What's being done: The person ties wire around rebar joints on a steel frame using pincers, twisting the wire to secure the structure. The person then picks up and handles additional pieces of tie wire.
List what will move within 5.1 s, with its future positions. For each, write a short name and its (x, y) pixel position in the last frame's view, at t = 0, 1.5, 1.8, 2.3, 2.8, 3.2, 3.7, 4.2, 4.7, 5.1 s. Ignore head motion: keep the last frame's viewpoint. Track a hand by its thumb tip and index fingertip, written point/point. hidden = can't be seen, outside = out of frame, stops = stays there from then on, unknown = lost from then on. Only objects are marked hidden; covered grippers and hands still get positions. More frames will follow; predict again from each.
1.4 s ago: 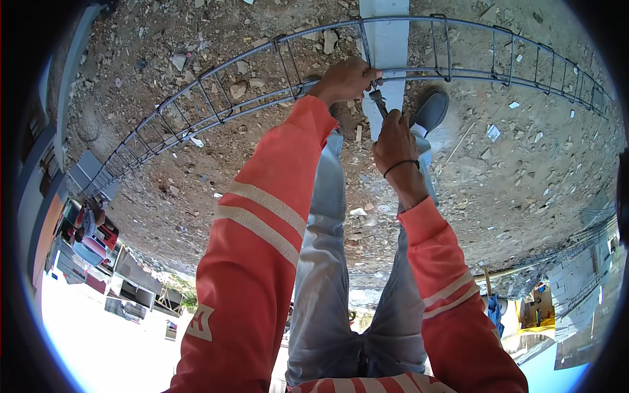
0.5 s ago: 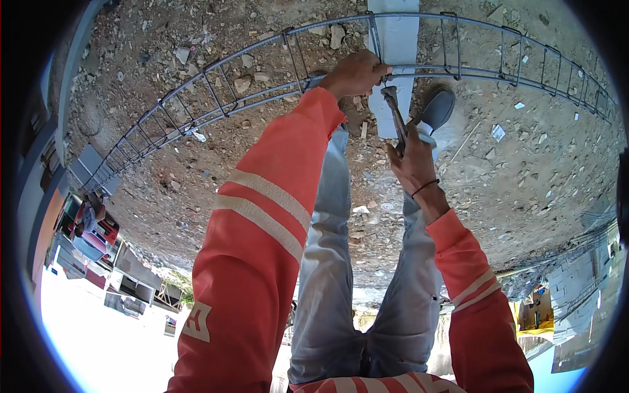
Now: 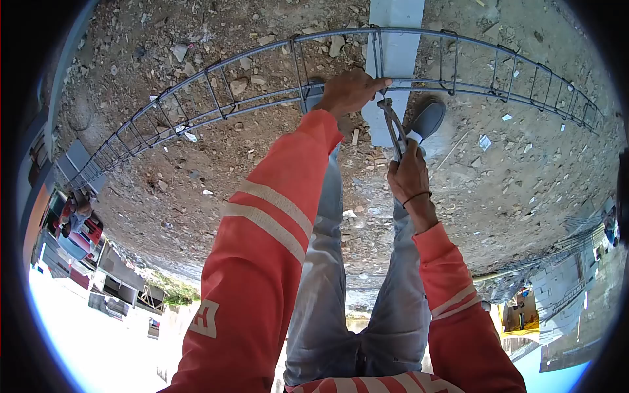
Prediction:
steel pincers: (394, 129) (396, 139) (407, 77) (406, 139) (400, 56) (402, 136) (411, 124) (408, 118) (411, 76) (406, 138)
left hand: (391, 83)/(368, 101) (383, 82)/(366, 87) (381, 85)/(380, 93) (376, 93)/(365, 88) (374, 91)/(367, 86) (375, 91)/(374, 88) (376, 97)/(373, 95) (370, 90)/(365, 87) (362, 94)/(363, 89) (371, 90)/(367, 88)
right hand: (396, 161)/(406, 142) (400, 152)/(410, 132) (419, 88)/(417, 73) (407, 151)/(413, 144) (402, 30)/(400, 29) (409, 159)/(415, 155) (441, 153)/(439, 140) (442, 151)/(440, 136) (438, 58)/(423, 52) (408, 169)/(414, 156)

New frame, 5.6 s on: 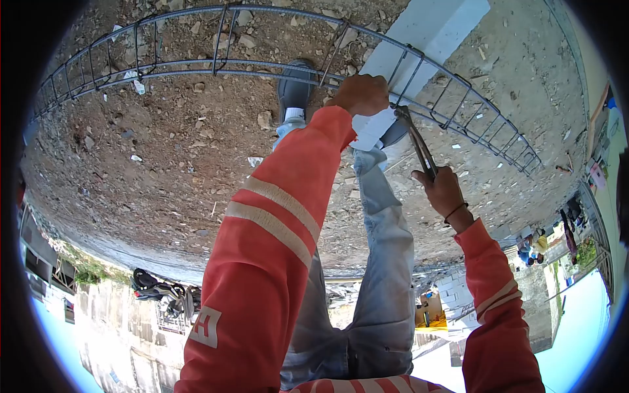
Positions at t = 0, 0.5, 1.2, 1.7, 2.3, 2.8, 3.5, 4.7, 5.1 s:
steel pincers: (421, 148) (410, 152) (389, 154) (365, 164) (446, 117) (433, 94) stops
left hand: (383, 100)/(376, 97) (382, 100)/(382, 103) (386, 99)/(380, 103) (414, 79)/(391, 73) (405, 74)/(387, 65) (313, 185)/(304, 173) (271, 281)/(270, 276) (144, 294)/(152, 293) (127, 280)/(134, 281)
right hand: (418, 168)/(429, 183) (406, 186)/(420, 172) (377, 172)/(372, 172) (361, 197)/(359, 169) (431, 152)/(455, 126) (425, 190)/(432, 173) (464, 281)/(459, 273) (53, 184)/(52, 174) (62, 110)/(59, 99)

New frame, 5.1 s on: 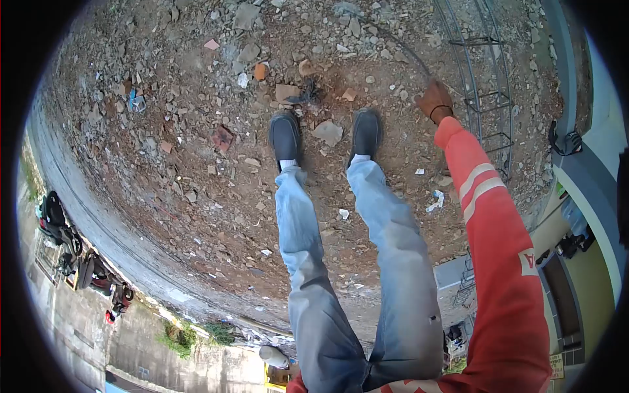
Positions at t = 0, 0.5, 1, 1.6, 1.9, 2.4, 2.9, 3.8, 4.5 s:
bundle of tie wire: (428, 79) (419, 108) (436, 259) hidden hidden hidden hidden hidden outside
left hand: (319, 346)/(320, 345) (289, 342)/(290, 341) (268, 336)/(272, 316) unknown
right hand: (417, 96)/(432, 79) (416, 100)/(424, 98) (452, 270)/(448, 261) unknown

